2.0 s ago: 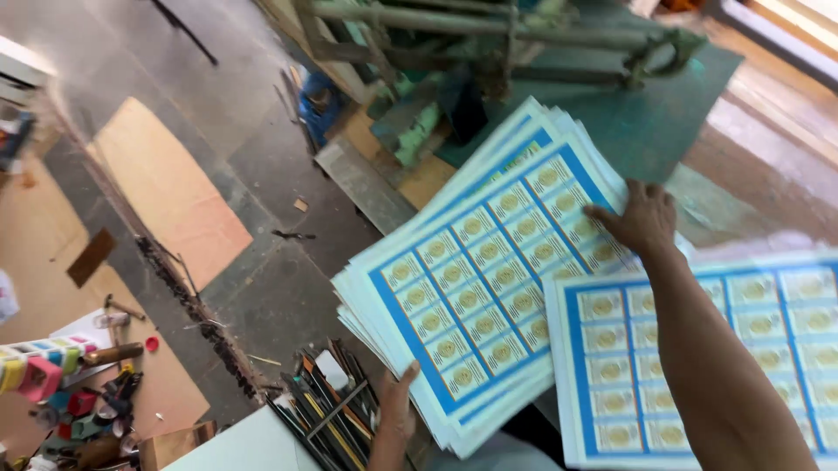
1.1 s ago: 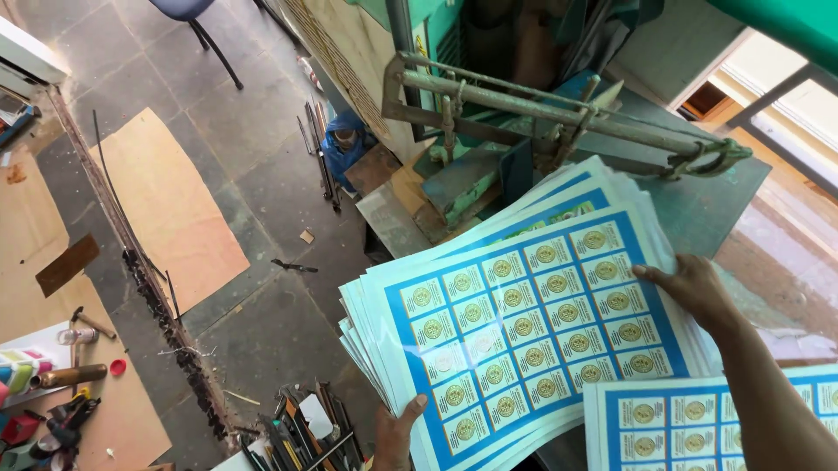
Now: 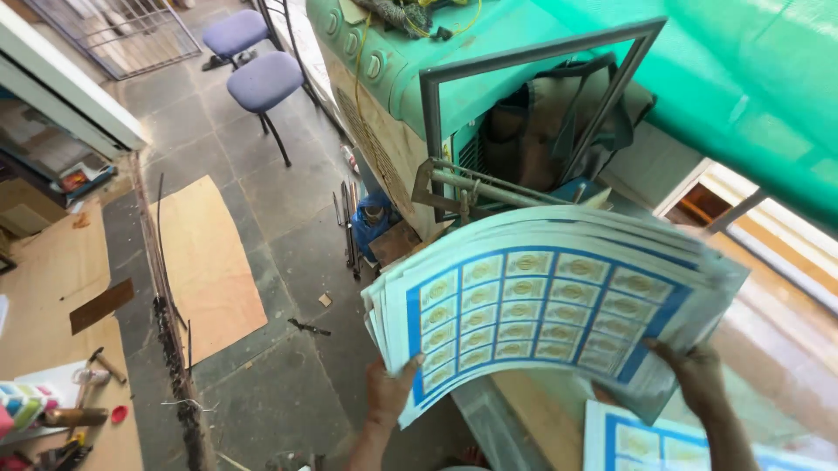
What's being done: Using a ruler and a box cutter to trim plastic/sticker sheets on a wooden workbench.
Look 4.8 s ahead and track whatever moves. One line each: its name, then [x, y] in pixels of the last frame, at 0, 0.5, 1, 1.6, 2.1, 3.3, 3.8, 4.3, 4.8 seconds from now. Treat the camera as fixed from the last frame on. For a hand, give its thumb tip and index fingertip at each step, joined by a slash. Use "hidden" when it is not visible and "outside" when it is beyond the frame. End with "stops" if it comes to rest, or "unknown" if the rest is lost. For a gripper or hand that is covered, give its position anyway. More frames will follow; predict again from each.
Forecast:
stack of blue sticker sheets: [540, 304] [515, 339] [502, 268] [449, 70] [438, 70] [423, 56] [416, 86] stops
laminated blue sticker sheet: [681, 445] [681, 445] [681, 445] [681, 445] [681, 445] [681, 445] [681, 445] outside outside
left hand: [419, 359]/[414, 353] [399, 371]/[396, 360] [318, 304]/[312, 283] [348, 122]/[341, 123] [372, 96]/[361, 90] [351, 99]/[350, 107] [294, 150]/[309, 151] [330, 159]/[290, 157] [541, 418]/[526, 373]
right hand: [652, 352]/[655, 344] [651, 357]/[662, 367] [745, 369]/[773, 371] [560, 87]/[587, 66] [512, 121]/[508, 80] [575, 127]/[591, 93] [725, 406]/[743, 396] outside outside

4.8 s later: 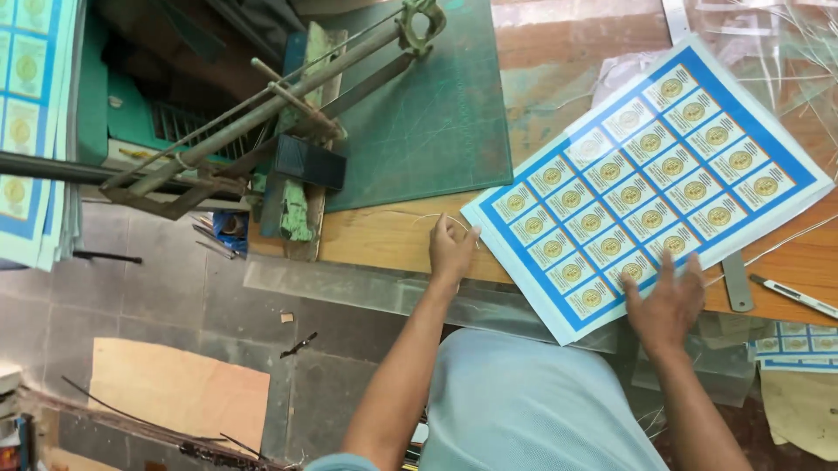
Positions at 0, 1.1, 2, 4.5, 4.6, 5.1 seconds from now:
laminated blue sticker sheet: [642, 190] [516, 186] [517, 217] [364, 158] [421, 148] [605, 193]
white backing paper: hidden hidden hidden outside outside [823, 298]
left hand: [479, 228]/[446, 210] [390, 181]/[380, 176] [622, 225]/[590, 215] [409, 179]/[397, 190] [474, 205]/[459, 217] [697, 243]/[684, 218]
right hand: [623, 278]/[668, 254] [626, 245]/[648, 229] [623, 251]/[632, 242] outside outside [804, 345]/[818, 348]

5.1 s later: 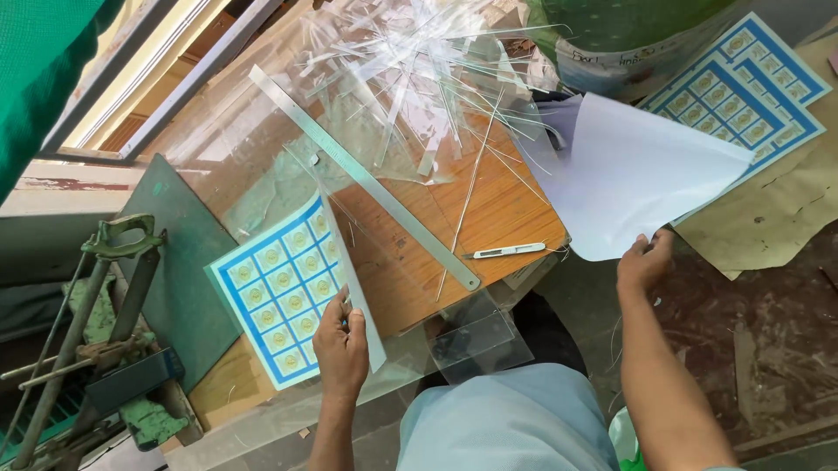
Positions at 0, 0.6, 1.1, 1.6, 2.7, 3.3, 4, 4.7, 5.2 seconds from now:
laminated blue sticker sheet: [291, 298] [297, 296] [274, 321] [296, 320] [286, 316] stops
white backing paper: [635, 177] [605, 172] stops
steel ruler: [364, 178] [364, 178] [364, 178] [364, 178] [403, 210] [328, 261] [337, 265] [339, 261] [340, 259]
left hand: [355, 309]/[346, 286] [366, 316]/[362, 322] [358, 338]/[351, 337] [360, 330]/[331, 270] [360, 309]/[320, 248] [351, 271]/[318, 233] [363, 298]/[315, 234] stops
right hand: [641, 235]/[653, 231] [653, 199]/[662, 181] [355, 315]/[362, 301] [375, 300]/[389, 295] [454, 290]/[468, 282] [378, 353]/[381, 333] [385, 374]/[385, 351] [392, 368]/[388, 346] [393, 367]/[390, 345]

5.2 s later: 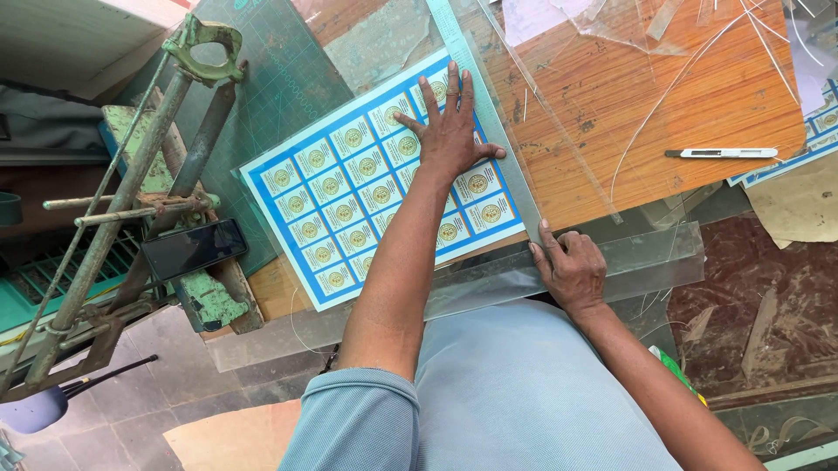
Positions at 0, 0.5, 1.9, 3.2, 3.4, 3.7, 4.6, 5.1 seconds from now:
laminated blue sticker sheet: [382, 181] [382, 181] [382, 181] [382, 181] [382, 181] [382, 181] [382, 181] [403, 171]
steel ruler: [488, 115] [491, 107] [491, 113] [500, 124] [502, 127] [503, 131] [499, 147] [482, 105]
white box cutter: [725, 153] [725, 153] [511, 87] hidden hidden hidden [588, 245] [550, 243]
left hand: [507, 162]/[467, 74] [516, 174]/[474, 80] [513, 177]/[474, 80] [512, 170]/[480, 82] [512, 173]/[479, 83] [517, 181]/[479, 84] [514, 195]/[473, 104] [401, 157]/[346, 109]
right hand: [533, 248]/[541, 220] [536, 242]/[544, 214] [515, 103]/[518, 69] [503, 125]/[501, 84] [508, 157]/[510, 115] [533, 207]/[529, 173] [587, 259]/[594, 237] [530, 254]/[553, 245]

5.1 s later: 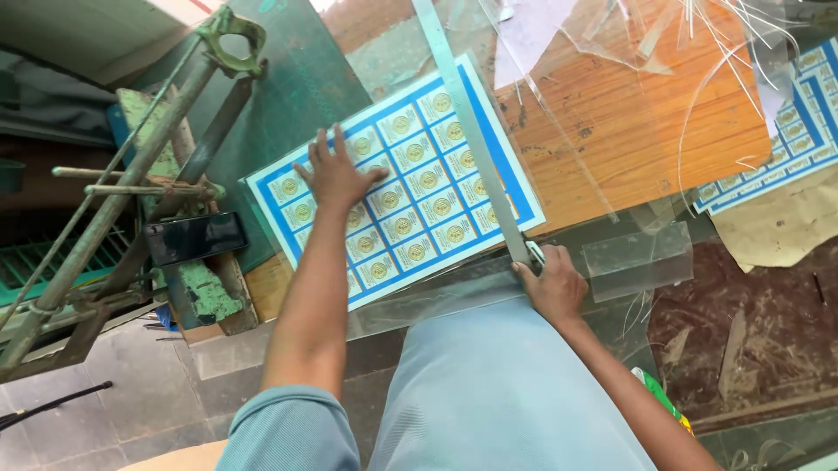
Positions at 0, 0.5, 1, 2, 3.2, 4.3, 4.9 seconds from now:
laminated blue sticker sheet: [393, 186] [403, 187] [390, 206] [301, 150] [404, 175] [394, 188] [399, 184]
steel ruler: [471, 124] [515, 104] [556, 88] [556, 88] [554, 88] [427, 118] [443, 141]
white box cutter: [536, 254] [618, 222] [562, 148] [790, 130] [659, 183] [515, 222] [533, 265]
left hand: [393, 172]/[341, 124] [359, 184]/[315, 127] [313, 187]/[299, 171] [236, 201]/[235, 201] [359, 244]/[354, 245] [419, 186]/[392, 157] [443, 151]/[394, 81]
right hand: [516, 266]/[537, 258] [597, 228]/[609, 222] [543, 156]/[559, 139] [760, 128]/[749, 140] [647, 181]/[659, 191] [507, 221]/[508, 207] [521, 261]/[525, 237]

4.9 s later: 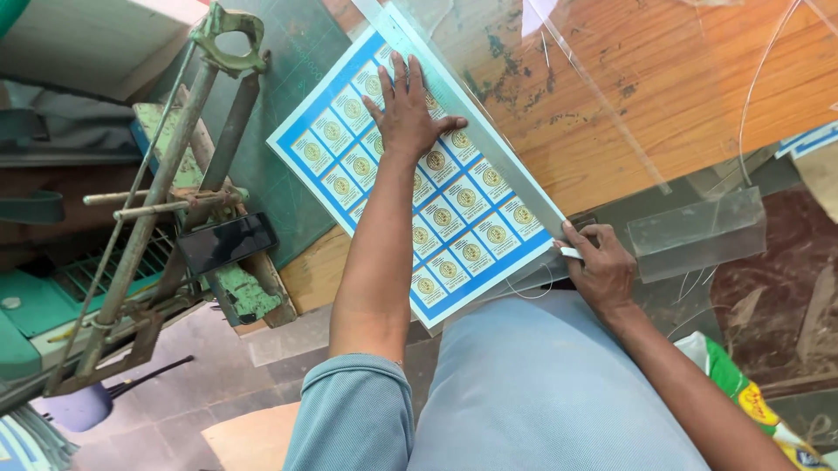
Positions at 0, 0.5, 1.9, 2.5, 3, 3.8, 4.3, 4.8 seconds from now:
white box cutter: [574, 253] [575, 254] [580, 250] [583, 250] [580, 255] [581, 252] [588, 233] [467, 70]
left hand: [469, 130]/[410, 57] [468, 129]/[410, 51] [470, 123]/[412, 47] [472, 124]/[411, 47] [470, 126]/[417, 42] [468, 125]/[421, 41] [473, 117]/[418, 44] [472, 126]/[406, 39]
right hand: [560, 248]/[564, 223] [557, 245]/[566, 225] [565, 243]/[573, 221] [569, 243]/[575, 221] [566, 251]/[572, 227] [566, 248]/[572, 223] [572, 235]/[571, 213] [465, 80]/[459, 44]

